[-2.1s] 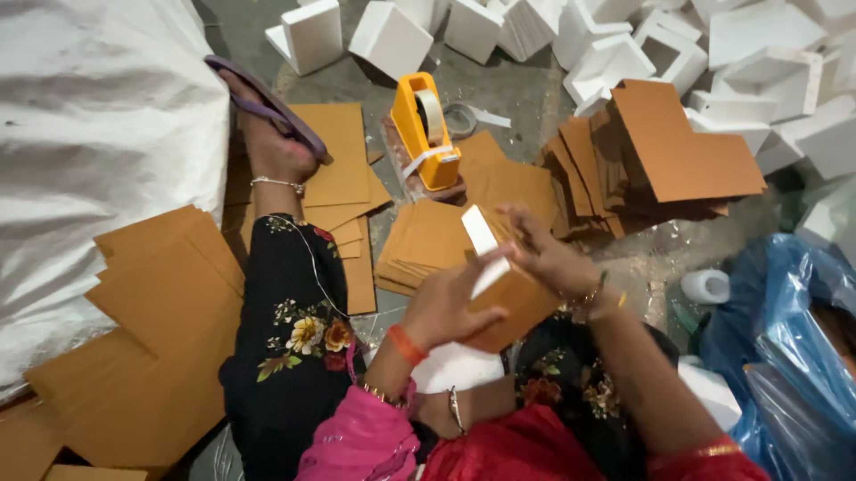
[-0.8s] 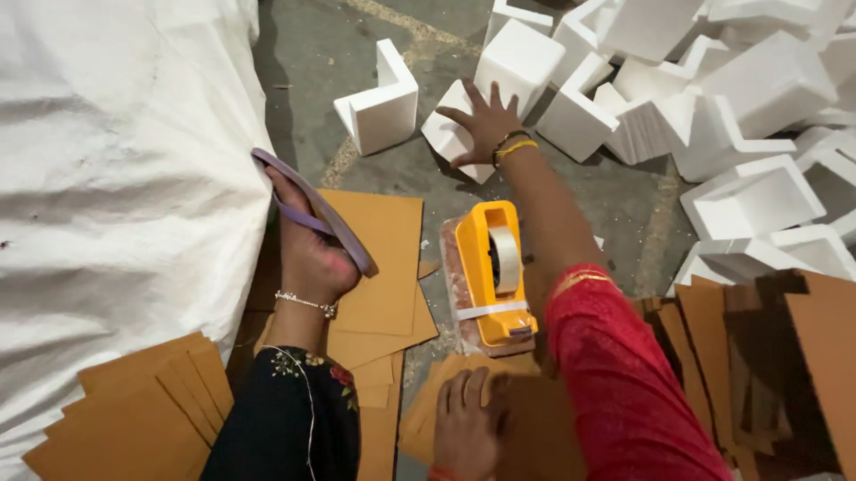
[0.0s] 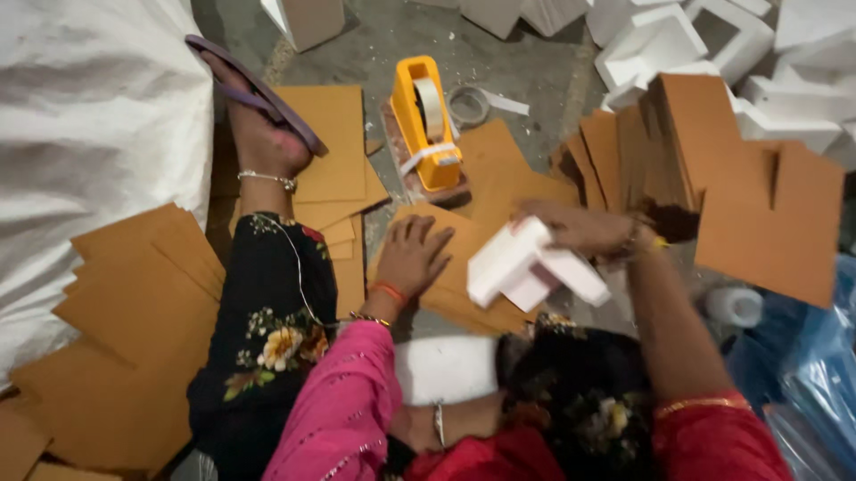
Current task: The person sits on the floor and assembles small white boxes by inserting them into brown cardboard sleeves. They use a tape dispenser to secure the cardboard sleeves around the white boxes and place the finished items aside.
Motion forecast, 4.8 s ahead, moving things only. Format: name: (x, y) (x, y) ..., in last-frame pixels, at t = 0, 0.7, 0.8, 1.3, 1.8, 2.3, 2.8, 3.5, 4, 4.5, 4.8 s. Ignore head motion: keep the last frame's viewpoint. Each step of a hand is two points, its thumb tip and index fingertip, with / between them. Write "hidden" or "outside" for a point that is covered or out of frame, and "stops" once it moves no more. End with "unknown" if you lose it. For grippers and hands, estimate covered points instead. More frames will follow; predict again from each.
white foam corner piece: (528, 267) (527, 315) (529, 311) (514, 290) (479, 293) (466, 314) (477, 267) (474, 290) (450, 283) (421, 253) (418, 248)
L-shaped brown cardboard sheet: (765, 234) (765, 234) (765, 234) (765, 234) (682, 301) (487, 296) (491, 313) (484, 329) (446, 319) (426, 282) (424, 277)
square tan cardboard sheet: hidden hidden hidden hidden hidden hidden hidden (514, 224) (447, 242) hidden hidden
left hand: (447, 256)/(448, 229) (434, 263)/(404, 231) (432, 262)/(404, 231) (470, 281)/(471, 233) (438, 289)/(442, 237) (449, 285)/(452, 269) (459, 274)/(461, 236) (438, 282)/(421, 241) (428, 284)/(407, 238) (427, 244)/(419, 223) (426, 237)/(414, 214)
right hand: (536, 254)/(516, 215) (511, 271)/(494, 275) (503, 265)/(490, 269) (548, 273)/(543, 249) (669, 278)/(680, 270) (495, 319)/(497, 224) (508, 348)/(485, 319) (553, 290)/(549, 295) (493, 280)/(482, 269) (433, 146)/(438, 154) (469, 237)/(469, 254)

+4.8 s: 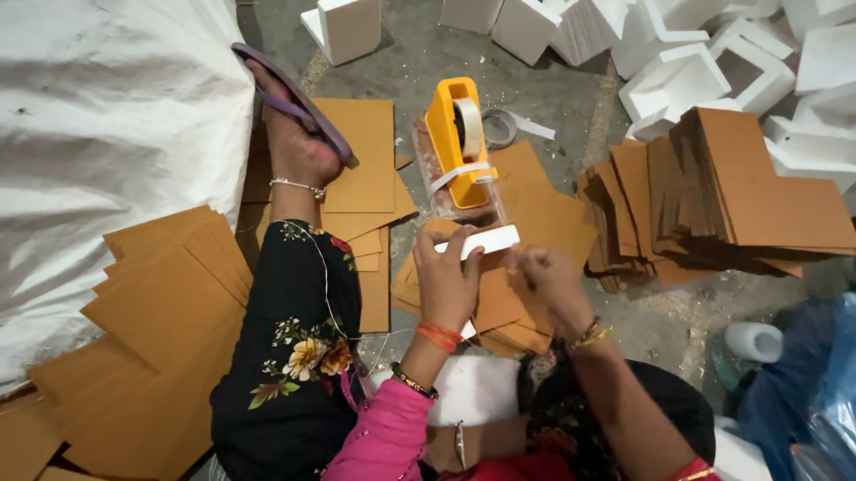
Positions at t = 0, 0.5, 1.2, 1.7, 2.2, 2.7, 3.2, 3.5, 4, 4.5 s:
white foam corner piece: (479, 259) (484, 258) (493, 264) (492, 267) (489, 256) (492, 256) stops
L-shaped brown cardboard sheet: (492, 287) (501, 290) (505, 308) (497, 303) (488, 290) stops
left hand: (481, 248)/(471, 225) (466, 268)/(479, 228) (459, 285)/(477, 264) (490, 250)/(494, 237) (490, 255)/(491, 230) (494, 259)/(494, 230) stops
right hand: (517, 252)/(515, 269) (485, 192)/(488, 202) (535, 268)/(534, 253) (525, 182)/(516, 183) (561, 202)/(554, 223) (499, 115)/(497, 116) (492, 128)/(501, 103) (495, 120)/(489, 93) (484, 125)/(468, 120) (478, 131)/(473, 126)

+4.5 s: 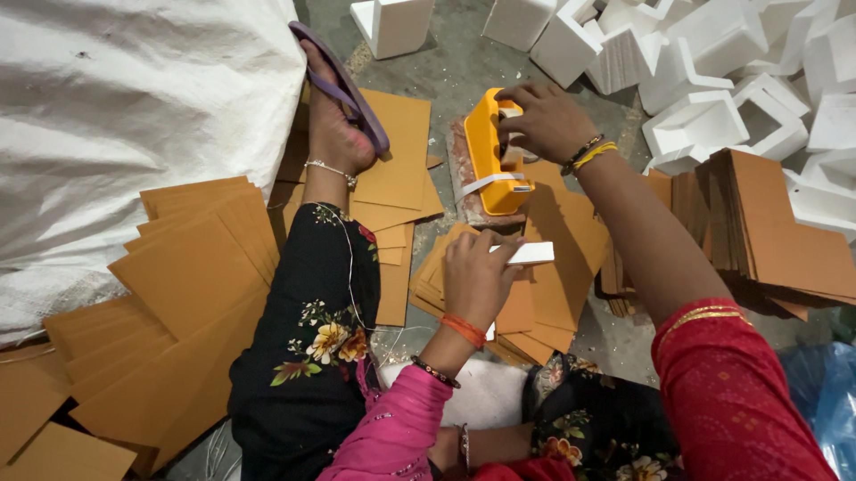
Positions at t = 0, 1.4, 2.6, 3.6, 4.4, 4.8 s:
right hand: (511, 144)/(506, 138) (541, 166)/(541, 152) (543, 204)/(549, 223) (504, 198)/(509, 208) (526, 192)/(530, 184) (507, 193)/(515, 185)

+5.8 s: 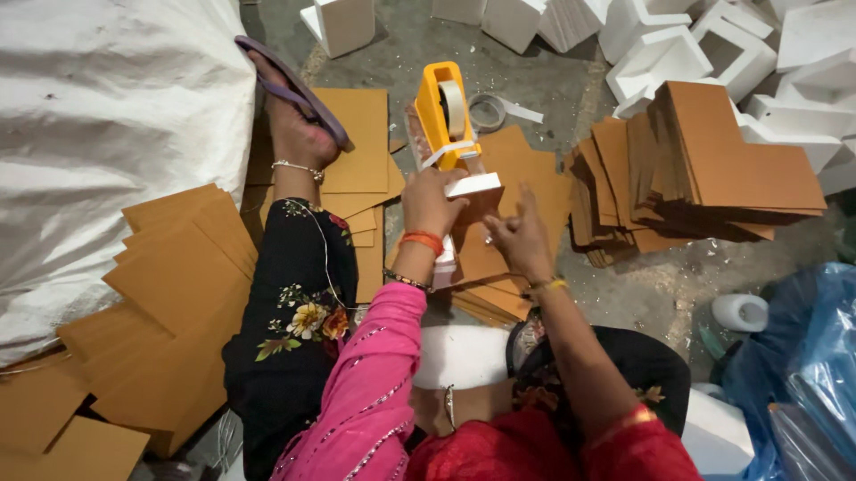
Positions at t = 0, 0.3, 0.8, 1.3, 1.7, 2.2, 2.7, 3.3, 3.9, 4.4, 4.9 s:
white foam corner piece: (465, 207) (471, 212) (479, 224) (439, 215) (474, 220) (469, 214) (472, 218) (511, 264) (492, 259) (494, 246) (498, 237)
L-shaped brown cardboard sheet: (476, 237) (476, 240) (483, 252) (453, 227) (479, 249) (477, 244) (479, 248) hidden hidden hidden hidden
left hand: (467, 203)/(464, 174) (468, 212)/(471, 181) (468, 224)/(483, 196) (413, 232)/(390, 214) (480, 211)/(478, 186) (470, 204)/(464, 185) (472, 208)/(467, 189) (512, 289)/(532, 277) (474, 242)/(456, 214) (469, 215)/(460, 201) (498, 221)/(469, 196)
right hand: (487, 222)/(522, 183) (480, 226)/(491, 178) (477, 188)/(474, 195) (499, 224)/(500, 203) (512, 216)/(507, 198) (495, 186)/(493, 202) (471, 189)/(465, 178) (526, 229)/(521, 215) (516, 181)/(523, 181) (485, 210)/(486, 216) (464, 156)/(481, 172)

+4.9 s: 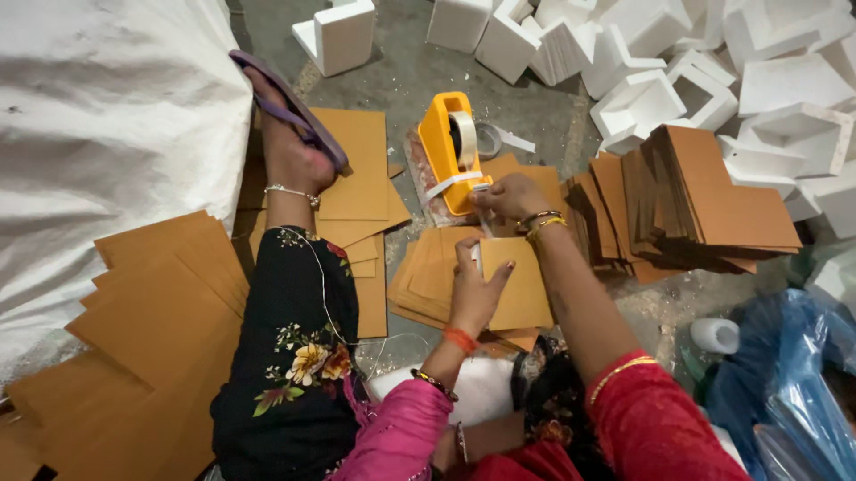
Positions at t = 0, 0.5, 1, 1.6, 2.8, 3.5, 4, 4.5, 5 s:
white foam corner piece: (511, 281) (535, 321) (612, 327) hidden hidden hidden hidden hidden hidden
square tan cardboard sheet: (515, 283) (550, 350) (604, 335) hidden hidden hidden hidden hidden hidden
white foam corner piece: (507, 47) (507, 47) (507, 47) (500, 40) (551, 301) (524, 294) (520, 300) (530, 275) (516, 286)
L-shaped brown cardboard sheet: (722, 200) (722, 200) (722, 200) (722, 200) (722, 200) (701, 195) (675, 234) (501, 302) (499, 313)
left hand: (511, 264)/(480, 239) (550, 352)/(547, 290) (515, 302)/(516, 275) (463, 236)/(459, 223) (460, 318)/(426, 274) (486, 291)/(481, 251) (481, 289)/(486, 246) (492, 262)/(488, 241) (483, 295)/(481, 248)
right hand: (471, 197)/(486, 212) (534, 289)/(521, 257) (627, 293)/(629, 289) (504, 79)/(510, 62) (563, 282)/(558, 244) (663, 237)/(722, 183) (694, 303)/(693, 252) (505, 349)/(496, 309) (593, 310)/(582, 321)

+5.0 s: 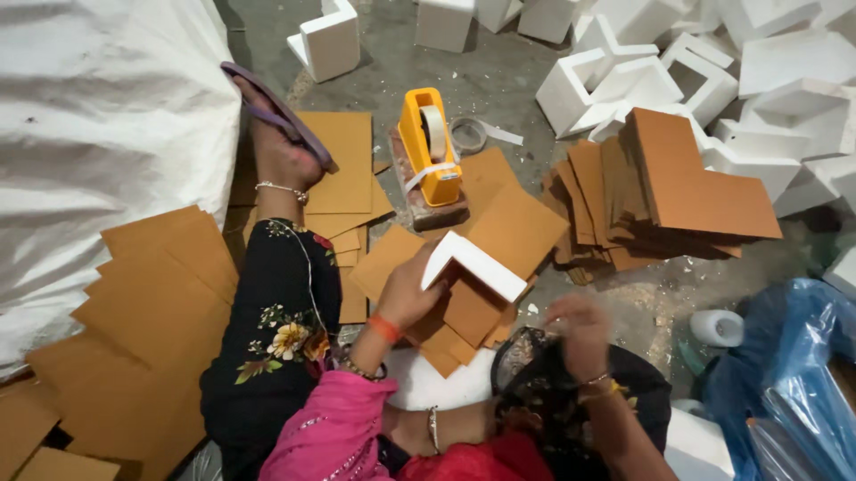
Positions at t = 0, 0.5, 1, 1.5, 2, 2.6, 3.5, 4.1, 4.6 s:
white foam corner piece: (471, 273) (436, 260) (421, 228) (424, 232) (429, 244) (455, 217) (425, 225) (436, 234) (474, 287)
L-shaped brown cardboard sheet: (471, 302) (462, 294) (461, 279) (466, 277) (463, 282) (473, 253) (458, 276) (461, 279) (478, 319)
square tan cardboard sheet: (516, 231) (464, 241) hidden hidden hidden hidden hidden hidden (471, 260)
left hand: (446, 283)/(443, 238) (427, 270)/(420, 227) (438, 233)/(437, 215) (444, 247)/(436, 215) (430, 252)/(444, 224) (417, 234)/(422, 207) (439, 238)/(437, 213) (432, 243)/(446, 215) (457, 293)/(472, 269)
right hand: (557, 297)/(549, 309) (504, 251)/(491, 256) (452, 160)/(455, 168) (459, 246)/(475, 227) (462, 219)/(469, 219) (506, 252)/(512, 230) (465, 243)/(462, 250) (452, 208)/(461, 210) (515, 256)/(504, 259)

